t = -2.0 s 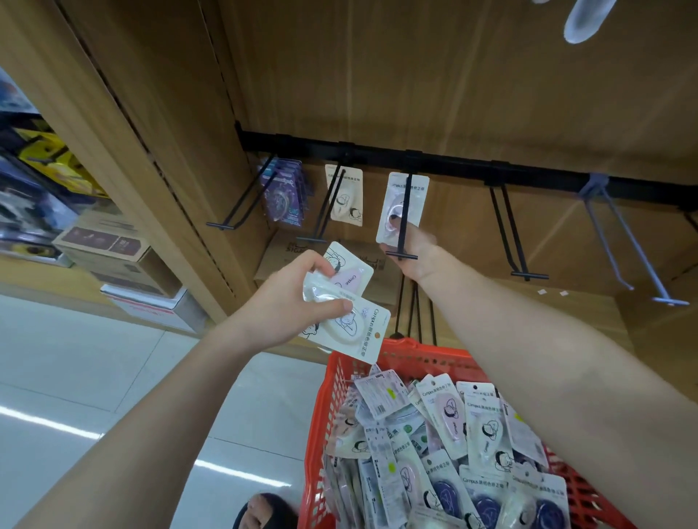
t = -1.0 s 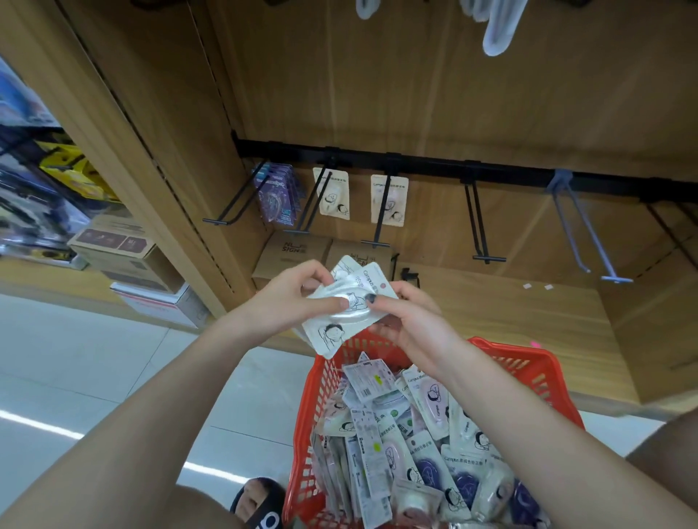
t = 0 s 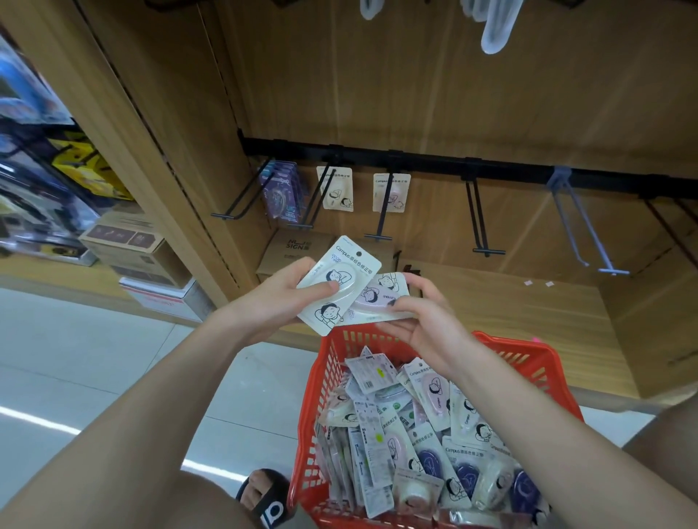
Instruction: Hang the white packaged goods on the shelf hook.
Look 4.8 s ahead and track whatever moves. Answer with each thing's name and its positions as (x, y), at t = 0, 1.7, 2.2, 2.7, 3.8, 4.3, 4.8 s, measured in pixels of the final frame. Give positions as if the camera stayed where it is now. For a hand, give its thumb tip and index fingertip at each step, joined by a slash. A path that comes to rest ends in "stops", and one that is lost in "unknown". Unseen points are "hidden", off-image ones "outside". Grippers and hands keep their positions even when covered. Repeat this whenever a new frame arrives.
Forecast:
white card pack with white correction tape: (338, 284) (311, 247) (325, 217) (336, 192) stops
white card pack with pink correction tape: (372, 299) (383, 237) (388, 205) (391, 198) stops
purple correction tape pack: hidden hidden hidden hidden hidden (515, 384) (481, 406)
left hand: (341, 283)/(333, 283) (315, 246)/(313, 241) unknown
right hand: (388, 310)/(390, 280) (377, 257)/(380, 250) (379, 224)/(383, 223) (395, 269)/(408, 267) (471, 417)/(502, 397) (524, 381)/(513, 379) (503, 417)/(497, 398)

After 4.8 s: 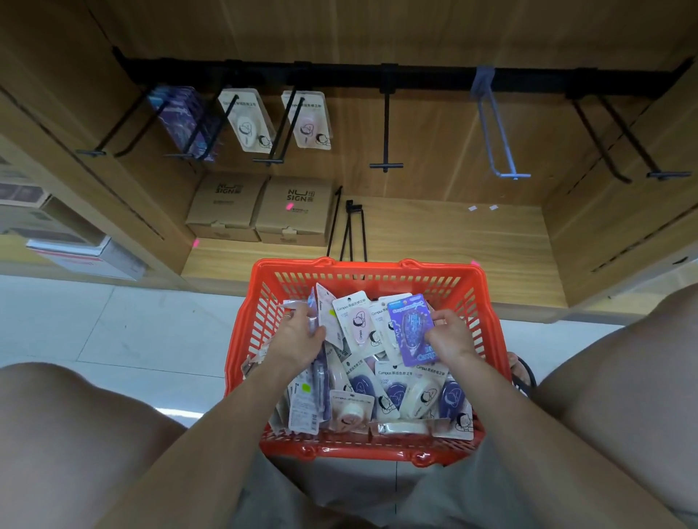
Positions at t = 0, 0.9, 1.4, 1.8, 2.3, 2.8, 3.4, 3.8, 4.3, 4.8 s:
purple correction tape pack: (412, 330) (402, 325) (415, 320) (416, 321) (423, 318) (422, 318) (364, 273) (256, 244) (170, 213) (117, 187)
purple correction tape pack: hidden hidden hidden (358, 319) (355, 324) (362, 319) (298, 278) (210, 250) (93, 242) (53, 228)
purple correction tape pack: (317, 311) (328, 312) (345, 311) (384, 324) (386, 320) (387, 325) (296, 315) (223, 306) (112, 294) (81, 281)
white card pack with white correction tape: hidden hidden hidden hidden hidden hidden (337, 278) (274, 274) (195, 269) (115, 264)
left hand: (321, 325)/(314, 316) (337, 310)/(317, 315) (359, 310)/(349, 314) (375, 319)/(364, 320) (373, 312)/(347, 308) (381, 305)/(360, 303) (312, 250)/(306, 259) (214, 213)/(230, 220) (110, 207)/(113, 219) (59, 187)/(57, 207)
right hand: (431, 338)/(428, 321) (390, 331)/(412, 329) (396, 326)/(415, 327) (408, 331)/(418, 328) (409, 323)/(419, 314) (405, 322)/(418, 314) (353, 277)/(348, 270) (257, 240)/(245, 235) (188, 221)/(186, 213) (133, 199)/(138, 190)

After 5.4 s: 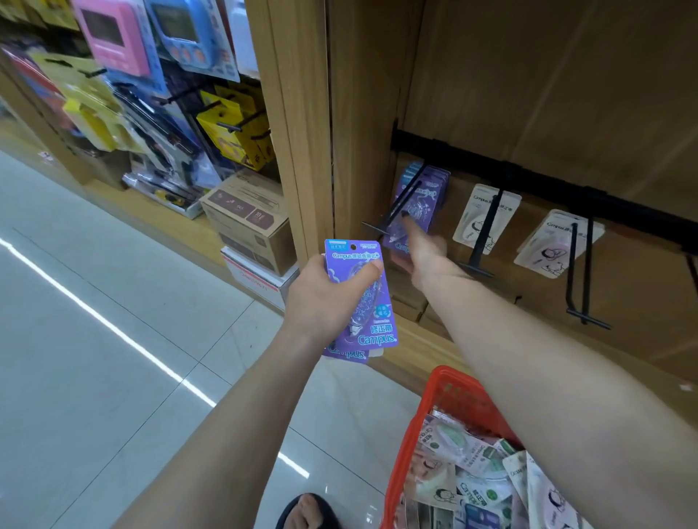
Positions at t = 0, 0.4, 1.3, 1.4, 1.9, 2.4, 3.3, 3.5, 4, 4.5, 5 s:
purple correction tape pack: (361, 294) (357, 294) (382, 270) (381, 267) (383, 248) (412, 210) stops
purple correction tape pack: (347, 353) (342, 351) (330, 305) (331, 303) (338, 299) (353, 295) (366, 295) (372, 284) (380, 274) (375, 272) (386, 259)
white card pack with white correction tape: (375, 352) (371, 350) (326, 353) (325, 351) (331, 350) (346, 348) (447, 323) (451, 325) (450, 310) (457, 309) (464, 306)
left hand: (375, 261)/(343, 264) (372, 260)/(341, 270) (337, 272)/(312, 275) (338, 271)/(310, 274) (343, 263)/(316, 268) (363, 268)/(335, 261) (371, 272)/(360, 264) (380, 259)/(365, 248) (381, 246)/(369, 238) (374, 243)/(361, 239) (387, 237)/(366, 230)
right hand: (401, 214)/(411, 232) (389, 278)/(384, 293) (375, 284)/(387, 277) (371, 282)/(382, 273) (372, 264)/(378, 261) (390, 236)/(408, 250) (450, 328)/(446, 321) (451, 330)/(453, 322) (448, 311)/(449, 305) (456, 310)/(456, 308) (462, 309)/(461, 308)

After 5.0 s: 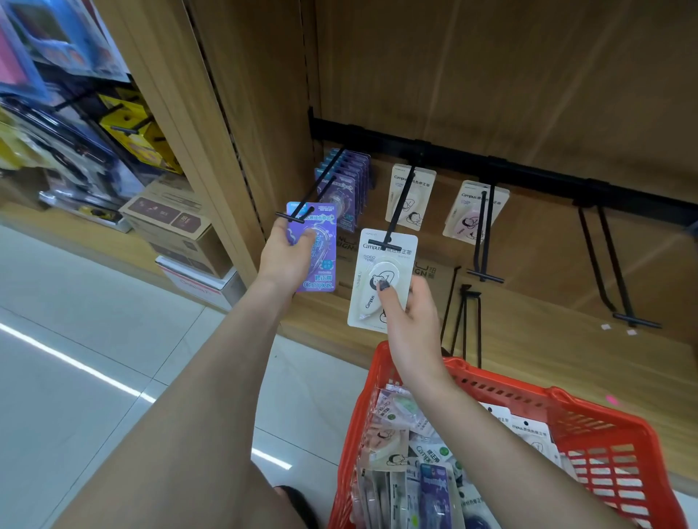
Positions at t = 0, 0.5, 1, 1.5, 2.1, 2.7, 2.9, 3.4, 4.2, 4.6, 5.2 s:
purple correction tape pack: (313, 247) (318, 236) (336, 208) (335, 203) stops
white card pack with white correction tape: (382, 280) (386, 264) (406, 208) (408, 203) stops
white card pack with white correction tape: hidden hidden hidden hidden (539, 452) (539, 461) (538, 463) (529, 459) (502, 469) (498, 469) (482, 453)
white card pack with pink correction tape: hidden hidden hidden hidden (496, 449) (494, 445) (493, 445) (487, 443) (467, 435) (467, 427) (455, 425)
white card pack with white correction tape: hidden hidden hidden hidden hidden (403, 438) (408, 443) (416, 442) (450, 430) (458, 470) (449, 478)
left hand: (311, 225)/(293, 220) (317, 223)/(299, 217) (334, 203)/(314, 199) (342, 227)/(306, 221) (413, 466)/(391, 428) (402, 446)/(376, 435) (404, 455)/(389, 432) (418, 466)/(399, 441) (440, 451)/(432, 434) (466, 483)/(443, 495) (463, 521)/(436, 499)
right hand: (384, 283)/(383, 283) (386, 269)/(385, 269) (404, 211)/(418, 227) (417, 273)/(426, 273) (520, 475)/(528, 456) (523, 466)/(528, 446) (528, 463)/(532, 458) (502, 442)/(528, 436) (471, 444)/(496, 425) (477, 456)/(498, 430) (465, 424)/(494, 413)

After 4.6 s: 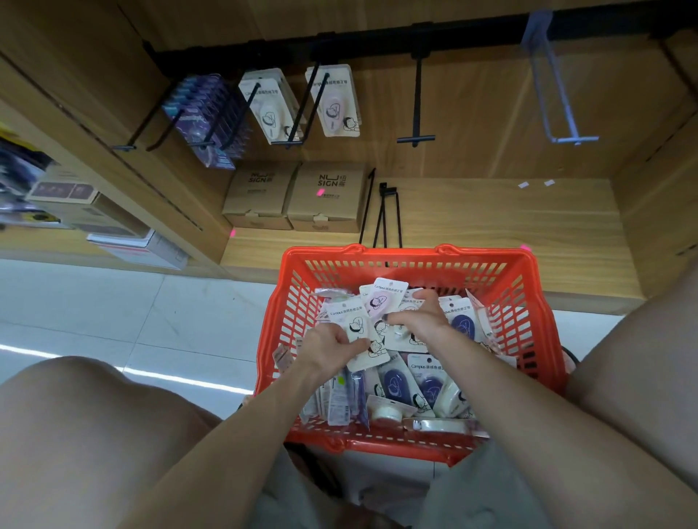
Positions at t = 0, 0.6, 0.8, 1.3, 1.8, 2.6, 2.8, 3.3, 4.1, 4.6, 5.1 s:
white card pack with white correction tape: (408, 327) (395, 318) (400, 318) (406, 314) (384, 306) (368, 292) (354, 272) (308, 244) (230, 188) (243, 171) (267, 122)
white card pack with pink correction tape: (382, 302) (373, 304) (377, 304) (384, 301) (361, 293) (335, 283) (307, 271) (243, 250) (204, 233) (207, 230) (218, 222)
white card pack with white correction tape: (358, 332) (358, 342) (352, 334) (327, 292) (322, 267) (295, 257) (269, 241) (214, 227) (176, 205) (180, 199) (185, 195)
purple correction tape pack: hidden hidden (345, 374) (343, 338) (328, 331) (296, 304) (288, 298) (268, 281) (220, 268) (219, 265) (242, 247)
left hand: (368, 341)/(344, 352) (369, 369)/(352, 361) (356, 362)/(341, 356) (327, 320)/(320, 299) (316, 273)/(317, 268) (333, 273)/(329, 266) (307, 260)/(305, 256) (249, 242)/(238, 242) (208, 227)/(180, 233) (210, 222)/(182, 228) (214, 205)/(206, 213)
right hand: (387, 321)/(413, 299) (372, 298)/(411, 287) (384, 300)/(418, 288) (391, 297)/(420, 278) (366, 286)/(373, 269) (359, 268)/(342, 265) (356, 262)/(345, 257) (310, 230)/(315, 217) (234, 177)/(236, 172) (248, 158)/(251, 163) (257, 126)/(295, 152)

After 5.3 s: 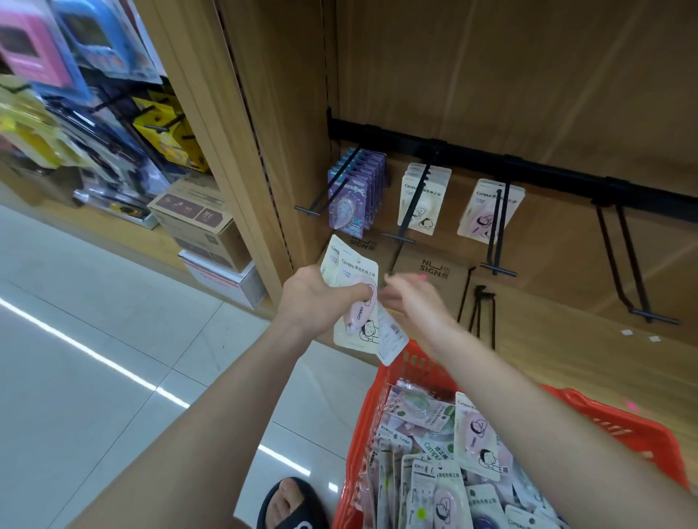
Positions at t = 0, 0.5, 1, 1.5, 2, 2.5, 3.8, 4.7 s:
white card pack with pink correction tape: (357, 302) (343, 309) (321, 296) (271, 289) (271, 292) (298, 293) (434, 344) (473, 313)
white card pack with white correction tape: (332, 265) (317, 271) (288, 265) (251, 259) (250, 260) (278, 260) (403, 311) (391, 279)
purple correction tape pack: (389, 337) (380, 338) (354, 303) (326, 263) (312, 253) (338, 213) (362, 214) (362, 214)
left hand: (366, 287)/(357, 287) (353, 289)/(349, 290) (326, 279)/(322, 276) (285, 279)/(262, 272) (284, 278)/(257, 276) (308, 280)/(290, 279) (429, 319)/(416, 310) (397, 272)/(391, 271)
right hand: (384, 280)/(382, 281) (369, 342)/(361, 307) (359, 326)/(345, 294) (329, 275)/(335, 262) (312, 260)/(320, 250) (331, 217)/(341, 217) (449, 327)/(436, 329) (489, 297)/(489, 296)

